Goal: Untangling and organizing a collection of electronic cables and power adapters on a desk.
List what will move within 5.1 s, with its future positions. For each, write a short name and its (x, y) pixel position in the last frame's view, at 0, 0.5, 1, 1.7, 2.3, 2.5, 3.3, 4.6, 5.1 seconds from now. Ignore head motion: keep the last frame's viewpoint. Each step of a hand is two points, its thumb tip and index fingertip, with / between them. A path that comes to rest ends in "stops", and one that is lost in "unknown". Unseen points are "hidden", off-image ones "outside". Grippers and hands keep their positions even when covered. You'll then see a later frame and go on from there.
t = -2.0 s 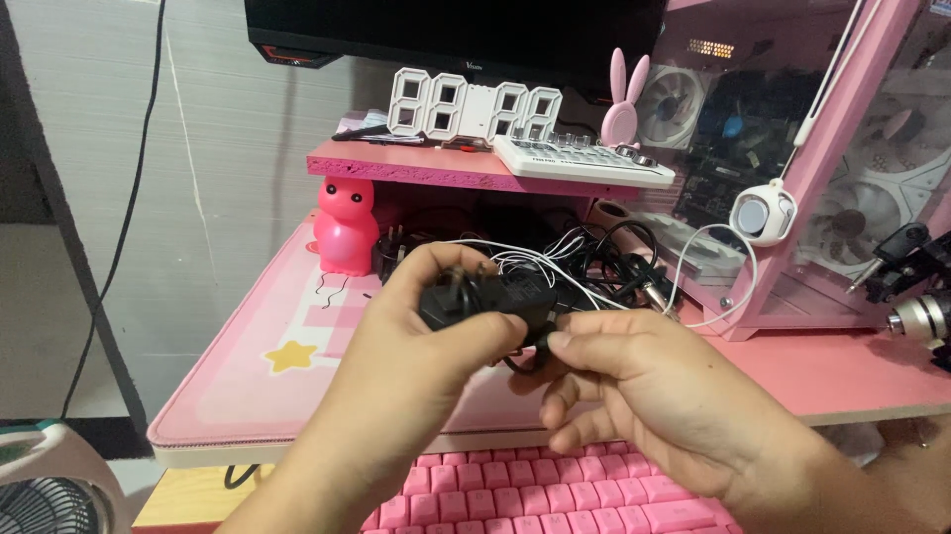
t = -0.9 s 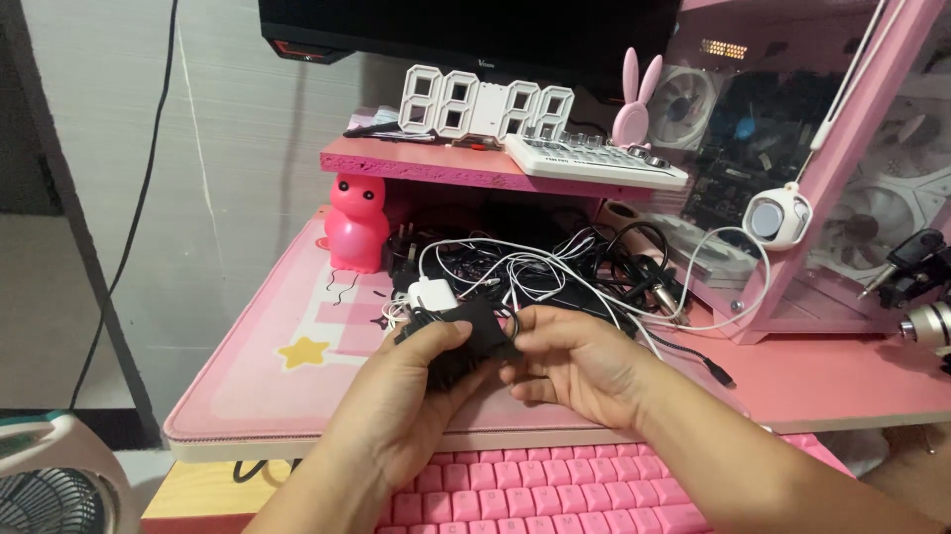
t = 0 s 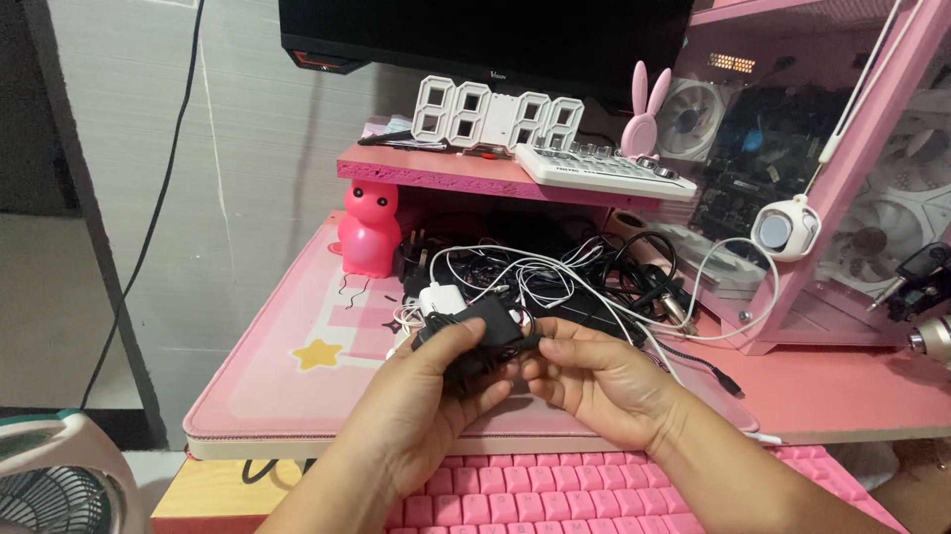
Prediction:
black power adapter with wrapped cord: (475, 335) (478, 333) (483, 341) (474, 339) (474, 335) (460, 328) (447, 326) (460, 317) (462, 331)
left hand: (471, 323)/(484, 323) (493, 352)/(489, 328) (515, 364)/(481, 332) (509, 356)/(467, 320) (484, 344)/(478, 327) (477, 336)/(472, 323) (468, 323)/(449, 319) (391, 282)/(473, 285) (416, 302)/(461, 302)
right hand: (547, 341)/(527, 331) (554, 328)/(530, 327) (554, 328)/(545, 327) (540, 338)/(530, 330) (536, 342)/(520, 335) (537, 344)/(521, 339) (514, 378)/(513, 380) (529, 346)/(506, 331) (514, 342)/(500, 330)

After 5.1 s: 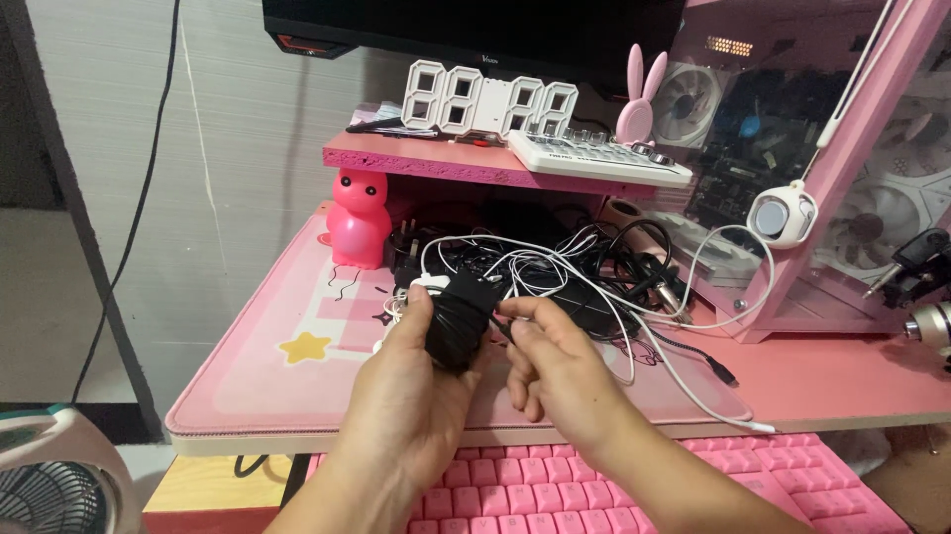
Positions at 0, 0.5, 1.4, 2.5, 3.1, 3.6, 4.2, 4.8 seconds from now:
black power adapter with wrapped cord: (459, 319) (450, 321) (463, 332) (468, 347) (462, 342) (478, 339) (492, 352) (491, 346)
left hand: (411, 290)/(458, 290) (402, 290)/(447, 292) (424, 299)/(465, 300) (469, 307)/(461, 318) (458, 299)/(453, 318) (467, 315)/(473, 322) (489, 327)/(496, 333) (497, 326)/(495, 333)
right hand: (512, 331)/(498, 319) (462, 363)/(466, 335) (490, 363)/(493, 316) (517, 348)/(507, 329) (537, 335)/(538, 342) (545, 326)/(535, 327) (543, 322)/(536, 313) (542, 322)/(520, 305)

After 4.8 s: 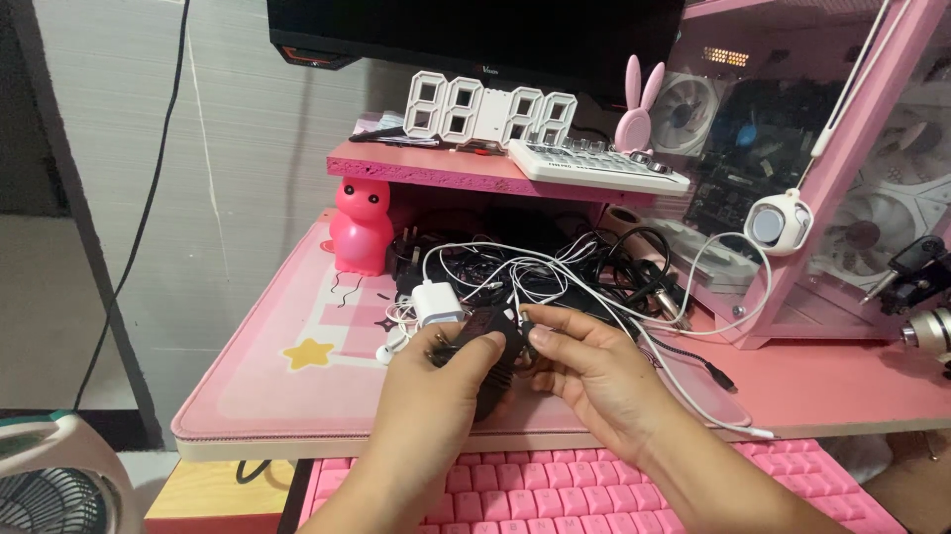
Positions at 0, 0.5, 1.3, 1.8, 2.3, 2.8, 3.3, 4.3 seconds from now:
black power adapter with wrapped cord: (490, 356) (486, 345) (488, 346) (480, 336) (483, 357) (478, 352) (478, 351) (488, 355)
left hand: (496, 336)/(494, 343) (510, 342)/(491, 336) (508, 362)/(493, 322) (504, 346)/(493, 312) (499, 361)/(500, 333) (494, 354)/(499, 333) (494, 348)/(494, 334) (509, 369)/(498, 338)
right hand: (540, 331)/(519, 314) (550, 339)/(523, 315) (541, 346)/(513, 325) (545, 342)/(516, 325) (543, 352)/(518, 339) (533, 348)/(517, 349) (528, 357)/(507, 359) (522, 362)/(503, 359)

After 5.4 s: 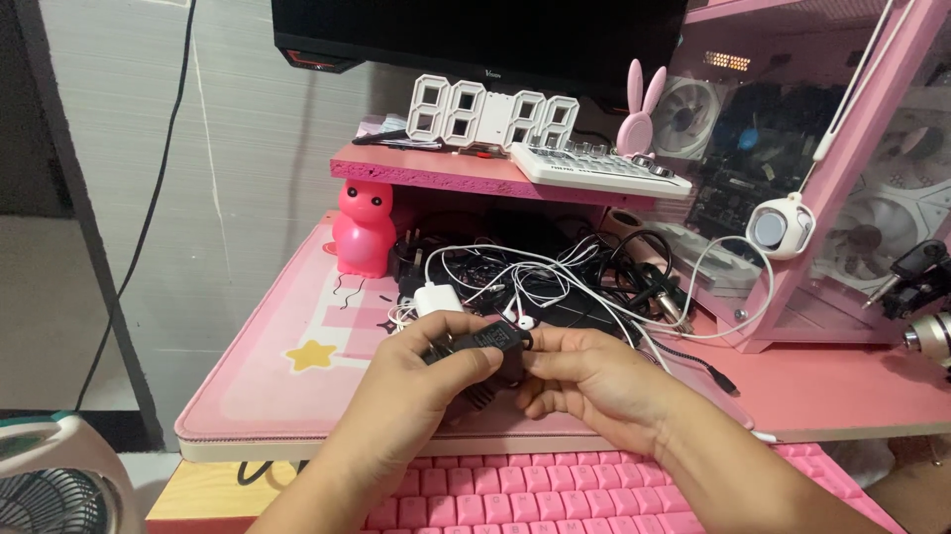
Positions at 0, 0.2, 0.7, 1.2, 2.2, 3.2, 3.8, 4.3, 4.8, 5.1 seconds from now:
left hand: (490, 353)/(495, 332) (491, 354)/(497, 332) (491, 353)/(495, 332) (478, 333)/(480, 327) (454, 322)/(468, 330) (460, 324)/(471, 333) (463, 327)/(472, 333) (465, 325)/(470, 333) (470, 329)/(477, 334) (470, 331)/(477, 335)
right hand: (529, 358)/(512, 358) (531, 358)/(512, 358) (529, 359)/(505, 353) (526, 344)/(511, 355) (523, 361)/(521, 358) (526, 358)/(523, 356) (522, 363)/(526, 343) (521, 366)/(524, 348) (521, 369)/(514, 331) (521, 370)/(503, 334)

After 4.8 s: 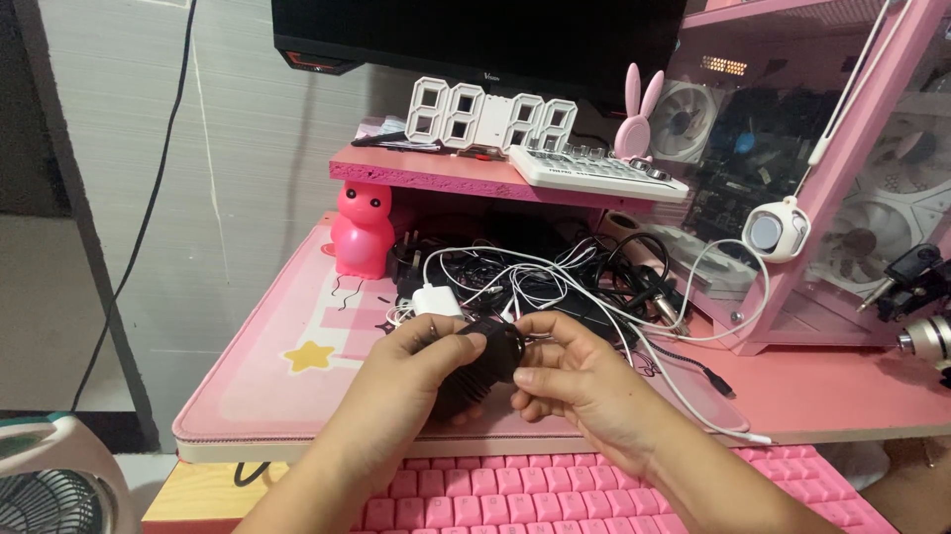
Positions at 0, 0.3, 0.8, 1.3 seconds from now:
right hand: (521, 374)/(514, 336) (522, 375)/(504, 338) (525, 372)/(499, 351) (527, 370)/(500, 365)

